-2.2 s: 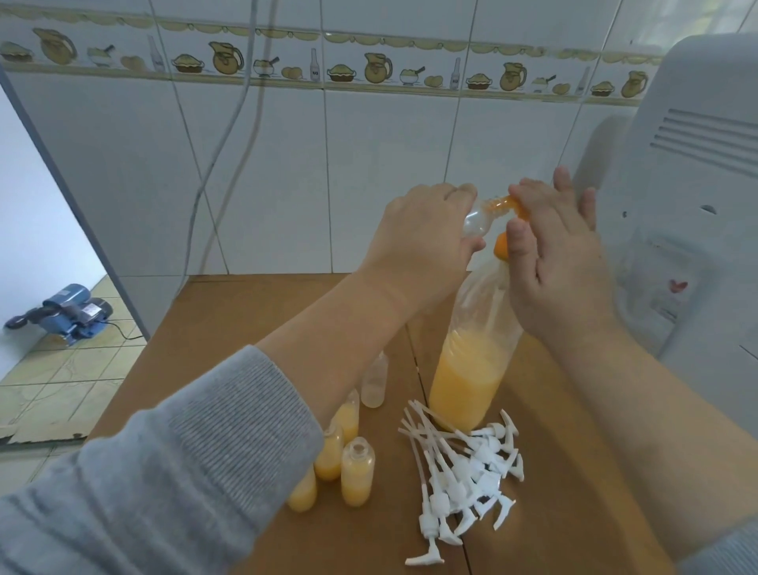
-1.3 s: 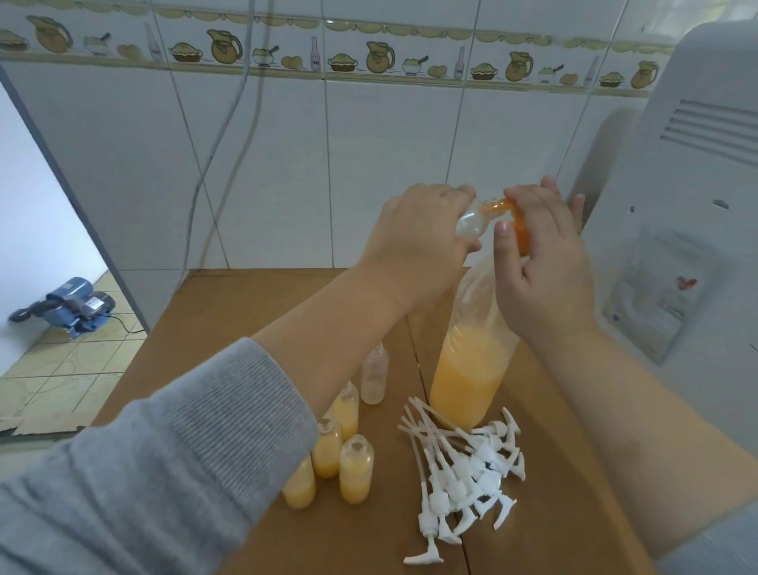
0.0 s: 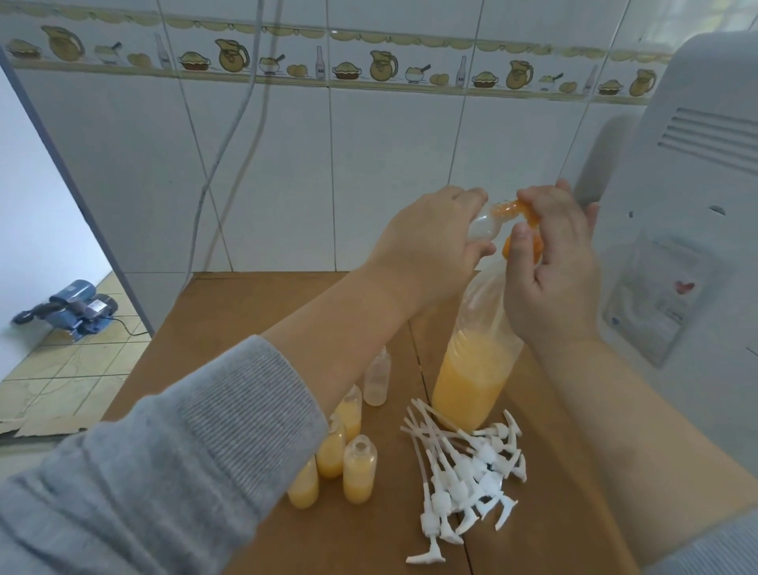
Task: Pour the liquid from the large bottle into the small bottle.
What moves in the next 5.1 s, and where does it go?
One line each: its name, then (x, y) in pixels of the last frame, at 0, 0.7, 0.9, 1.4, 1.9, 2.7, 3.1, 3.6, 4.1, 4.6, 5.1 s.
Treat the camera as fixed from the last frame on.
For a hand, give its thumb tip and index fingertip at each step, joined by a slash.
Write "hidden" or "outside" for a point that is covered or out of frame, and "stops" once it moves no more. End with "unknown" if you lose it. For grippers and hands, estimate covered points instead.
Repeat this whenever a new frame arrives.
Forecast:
small clear bottle: (475, 230) (468, 236) (466, 236) (468, 239) (463, 240) (476, 230) (473, 224) (474, 229) (469, 225) (386, 388) (388, 431)
left hand: (495, 236)/(483, 208) (488, 244)/(477, 217) (486, 242)/(473, 214) (488, 244)/(476, 219) (487, 247)/(472, 228) (497, 242)/(482, 218) (495, 238)/(484, 207) (496, 240)/(481, 212) (491, 238)/(482, 199) (419, 373)/(403, 345) (404, 414)/(399, 397)
right hand: (530, 220)/(521, 195) (519, 225)/(512, 203) (518, 222)/(509, 202) (521, 228)/(512, 205) (511, 230)/(505, 206) (551, 219)/(521, 199) (554, 207)/(520, 192) (543, 212)/(524, 192) (530, 216)/(519, 189) (518, 209)/(520, 179) (518, 211)/(520, 178)

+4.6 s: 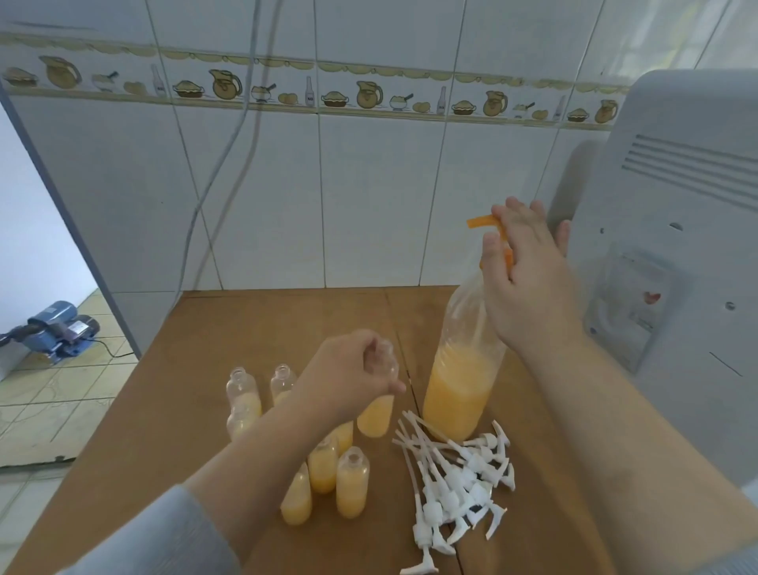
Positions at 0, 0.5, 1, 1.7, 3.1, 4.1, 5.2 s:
small clear bottle: (378, 397) (379, 440) (377, 454) (370, 447) stops
small clear bottle: (368, 381) (368, 381) (368, 381) (375, 387) (450, 248) (453, 235) (453, 247)
left hand: (409, 383)/(392, 357) (395, 424)/(389, 408) (401, 422)/(392, 400) (372, 394)/(368, 366) (463, 262)/(448, 219) (465, 252)/(460, 202) (469, 256)/(467, 217)
right hand: (495, 228)/(496, 201) (494, 230)/(496, 200) (492, 232)/(494, 201) (492, 238)/(498, 200) (506, 244)/(496, 207) (495, 239)/(494, 208) (507, 237)/(499, 214)

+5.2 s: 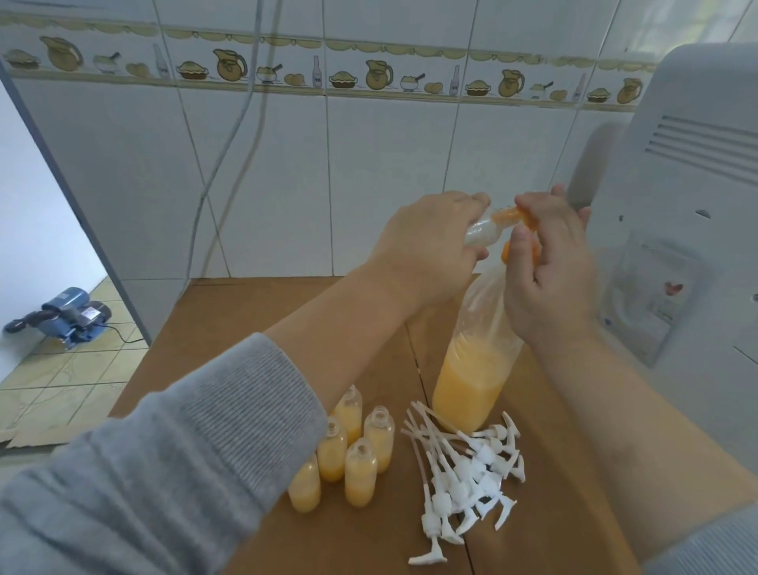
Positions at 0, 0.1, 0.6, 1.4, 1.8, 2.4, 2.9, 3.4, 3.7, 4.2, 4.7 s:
left hand: (484, 246)/(483, 204) (477, 251)/(478, 210) (477, 250)/(473, 216) (477, 250)/(474, 220) (475, 257)/(473, 224) (479, 257)/(474, 226) (481, 258)/(479, 224) (478, 255)/(479, 219) (479, 242)/(477, 208) (479, 243)/(479, 207) (480, 252)/(480, 215)
right hand: (526, 225)/(517, 201) (520, 231)/(510, 207) (514, 228)/(507, 204) (500, 236)/(508, 203) (507, 241)/(505, 212) (516, 238)/(508, 209) (518, 240)/(509, 213) (517, 235)/(508, 211) (518, 218)/(509, 196) (526, 216)/(510, 198) (528, 225)/(510, 203)

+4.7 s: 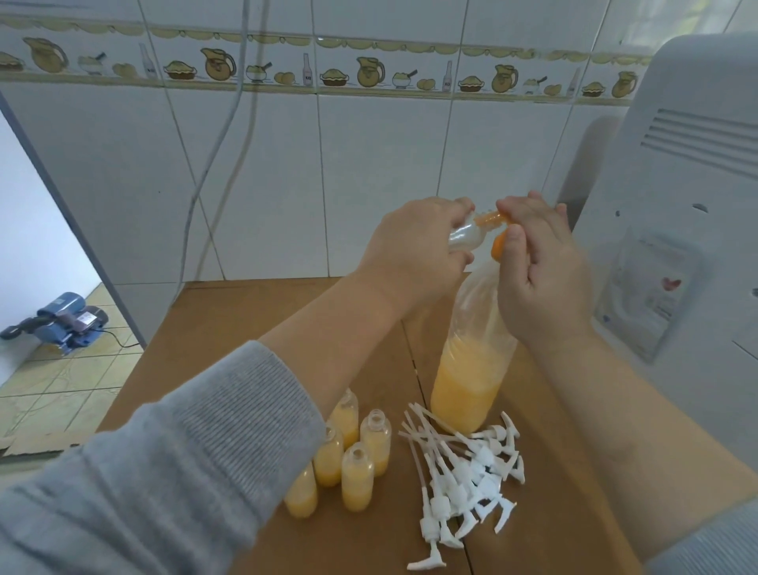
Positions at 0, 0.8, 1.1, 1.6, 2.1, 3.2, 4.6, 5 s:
large clear bottle with orange pump: (478, 341) (479, 342) (480, 342) (478, 341) (478, 341) (477, 343) (486, 334) (461, 305)
small clear bottle: (457, 239) (459, 237) (460, 243) (459, 245) (457, 247) (454, 241) (375, 390) (375, 390)
left hand: (474, 251)/(474, 213) (477, 247)/(477, 206) (477, 258)/(472, 226) (476, 258)/(476, 221) (473, 260)/(471, 230) (473, 255)/(471, 210) (455, 347)/(431, 289) (479, 294)/(445, 246)
right hand: (523, 223)/(504, 200) (520, 221)/(509, 196) (521, 228)/(505, 206) (520, 233)/(506, 209) (520, 234)/(504, 211) (515, 227)/(499, 207) (457, 400)/(496, 354) (432, 367)/(474, 325)

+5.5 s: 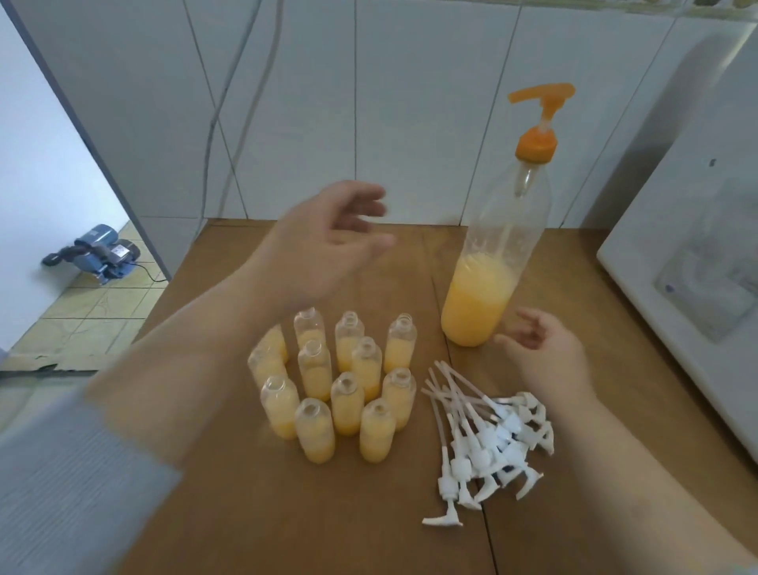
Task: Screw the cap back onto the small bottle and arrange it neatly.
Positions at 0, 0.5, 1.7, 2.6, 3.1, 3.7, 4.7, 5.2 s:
small clear bottle: (315, 430) (315, 430) (292, 432) (274, 421) (309, 411) (298, 413) (310, 405) (324, 389)
white pump cap with tube: hidden (476, 463) (474, 426) (476, 326) (334, 329) (313, 325) (340, 320) (351, 320)
left hand: (391, 239)/(387, 189) (285, 478)/(277, 432) (317, 455)/(296, 436) (304, 437)/(291, 369) (332, 456)/(337, 354) (311, 440)/(339, 356) (325, 430)/(353, 353) (353, 395)/(345, 334)
right hand: (496, 336)/(512, 309) (470, 461)/(481, 447) (464, 426)/(476, 423) (492, 329)/(471, 304) (292, 380)/(342, 332) (320, 319)/(343, 291) (366, 298)/(341, 287) (363, 319)/(348, 303)

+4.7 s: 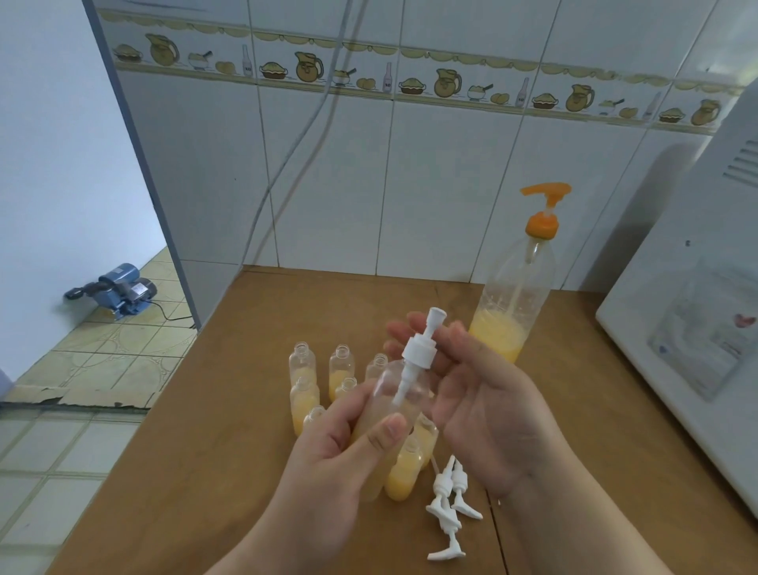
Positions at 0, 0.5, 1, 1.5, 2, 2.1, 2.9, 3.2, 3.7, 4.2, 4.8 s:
small clear bottle: (388, 415) (389, 408) (290, 391) (251, 450) stops
small clear bottle: (313, 420) (313, 420) (313, 420) (313, 420) (313, 420) (313, 420) (327, 440) (342, 437) (335, 408) hidden hidden
white pump cap with tube: (419, 350) (423, 351) (273, 346) (244, 419) stops
white pump cap with tube: hidden hidden (442, 485) (442, 485) (438, 483) (440, 481) (510, 418) (536, 354) (500, 335) (409, 368) (401, 358)
left hand: (406, 431)/(415, 379) (418, 410)/(400, 366) (313, 389)/(293, 357) (270, 450)/(248, 420) (346, 483)/(293, 431) (349, 474)/(285, 429) (343, 441)/(329, 427) (359, 451)/(344, 418) (373, 443)/(355, 394) (408, 452)/(385, 376) (399, 443)/(406, 394)
right hand: (440, 335)/(409, 327) (428, 352)/(414, 340) (493, 378)/(504, 353) (451, 568)/(432, 503) (467, 553)/(438, 506) (467, 551)/(439, 503) (502, 429)/(501, 410) (531, 381)/(508, 357) (497, 360)/(474, 349) (404, 401)/(397, 382) (417, 373)/(414, 355)

